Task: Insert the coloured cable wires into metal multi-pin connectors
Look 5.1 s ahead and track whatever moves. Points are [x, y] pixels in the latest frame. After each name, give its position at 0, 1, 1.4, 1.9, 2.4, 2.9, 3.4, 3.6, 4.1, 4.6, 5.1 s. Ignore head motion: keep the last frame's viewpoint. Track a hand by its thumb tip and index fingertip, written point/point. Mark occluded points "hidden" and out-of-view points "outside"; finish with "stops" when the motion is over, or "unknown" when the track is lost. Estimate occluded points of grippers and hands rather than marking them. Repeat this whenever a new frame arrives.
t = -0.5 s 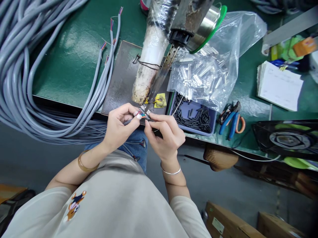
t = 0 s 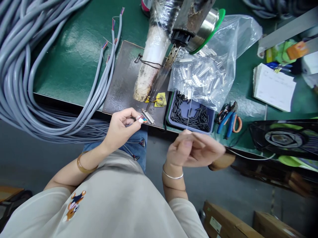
metal multi-pin connector: [148, 117] [148, 125] [145, 121] [144, 112] [146, 110] [145, 111] [147, 118] [144, 118] [142, 120] [143, 118] [144, 112]
grey cable with coloured wires: [141, 120] [142, 128] [140, 126] [139, 115] [140, 112] [139, 114] [140, 121] [138, 122] [137, 123] [138, 122] [138, 116]
thin silver solder wire: [180, 109] [185, 115] [177, 114] [179, 108] [177, 105] [176, 107] [178, 108] [187, 119] [172, 110] [175, 110] [176, 108]
left hand: [144, 121]/[140, 123] [145, 130]/[140, 130] [148, 128]/[138, 128] [145, 117]/[139, 118] [146, 114]/[139, 115] [148, 115]/[139, 116] [143, 126]/[143, 122] [139, 126]/[141, 120] [139, 124]/[136, 123] [143, 124]/[136, 122] [141, 119]/[138, 119]

